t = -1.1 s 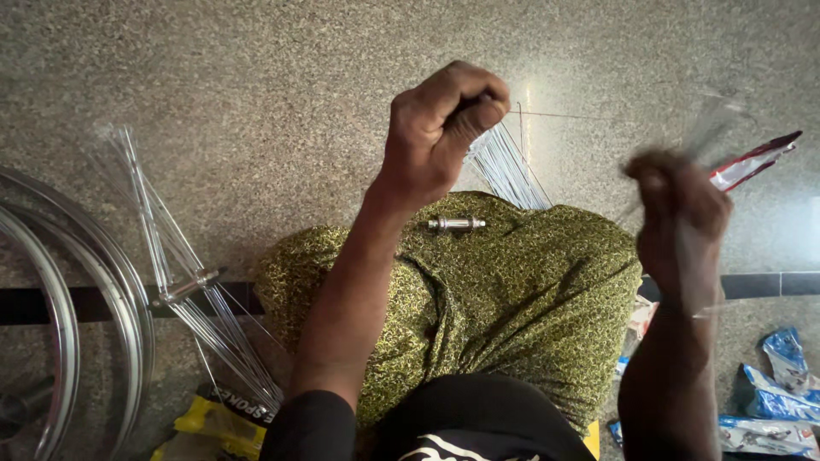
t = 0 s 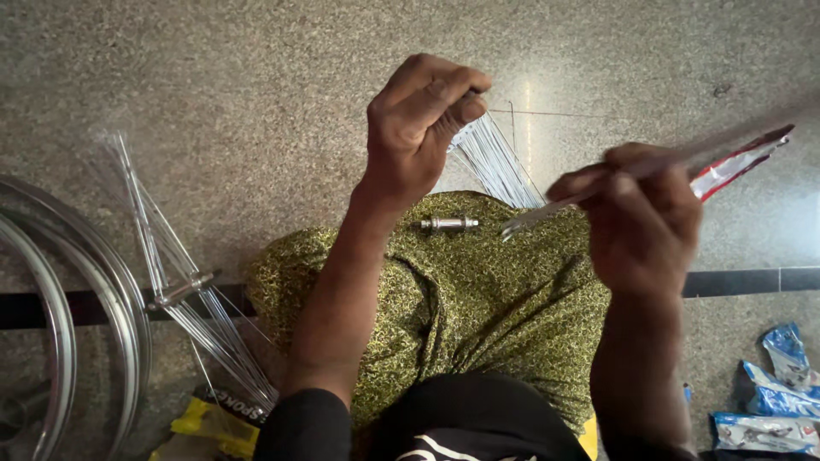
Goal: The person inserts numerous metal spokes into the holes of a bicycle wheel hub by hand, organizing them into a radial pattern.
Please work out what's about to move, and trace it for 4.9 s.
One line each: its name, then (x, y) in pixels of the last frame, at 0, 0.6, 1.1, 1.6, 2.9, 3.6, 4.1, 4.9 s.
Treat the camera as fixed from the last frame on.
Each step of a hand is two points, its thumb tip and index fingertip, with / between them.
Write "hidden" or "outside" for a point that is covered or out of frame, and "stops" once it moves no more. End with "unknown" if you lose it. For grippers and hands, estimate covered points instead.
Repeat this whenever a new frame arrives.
large chrome wheel hub: (459, 110) (466, 112) (469, 113) (469, 115) hidden (432, 129) (426, 103) (436, 103)
bunch of metal spokes: (647, 170) (683, 136) (660, 133) (642, 114) (541, 114) (580, 111) (511, 164) hidden
left hand: (486, 102)/(492, 85) (495, 107)/(499, 91) (493, 108)/(495, 93) (496, 108)/(495, 92) (494, 97)/(495, 94) (420, 85)/(438, 95) (454, 99)/(446, 86) (463, 102)/(458, 93)
right hand: (632, 182)/(618, 170) (709, 136)/(680, 136) (643, 119)/(639, 105) (629, 102)/(605, 97) (537, 120)/(526, 130) (564, 132)/(545, 131) (508, 150)/(514, 154) (526, 134)/(531, 136)

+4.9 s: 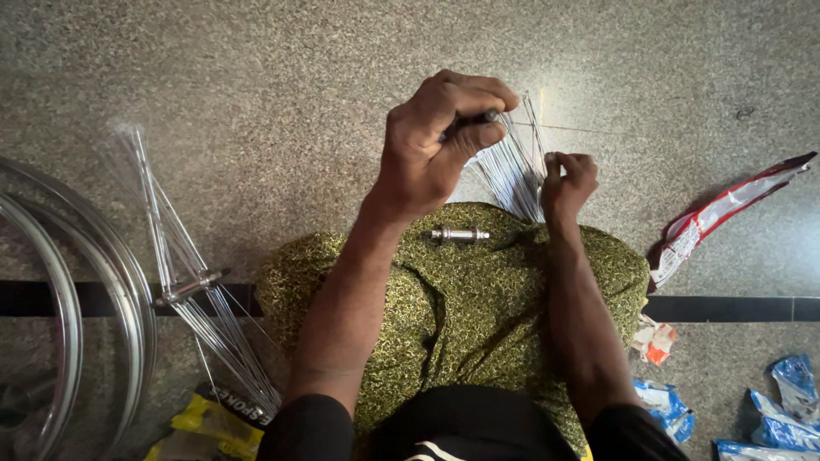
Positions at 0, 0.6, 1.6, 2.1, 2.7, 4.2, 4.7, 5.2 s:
large chrome wheel hub: (471, 128) (491, 135) (492, 136) (500, 144) (503, 156) (456, 162) (561, 145) (698, 110)
pair of metal spokes: (538, 143) (693, 211) (544, 87) (665, 113) (555, 112) hidden hidden hidden
left hand: (499, 129)/(494, 119) (522, 133)/(513, 120) (526, 141)/(520, 122) (525, 146)/(523, 129) (527, 146)/(526, 130) (467, 124)/(475, 106) (537, 241)/(561, 190) (524, 187)/(512, 160)
right hand: (550, 151)/(555, 153) (728, 221)/(708, 193) (545, 129)/(560, 140) (711, 95)/(654, 98) (551, 124)/(566, 98) (450, 207)/(455, 138) (581, 205)/(576, 146) (782, 181)/(814, 100)

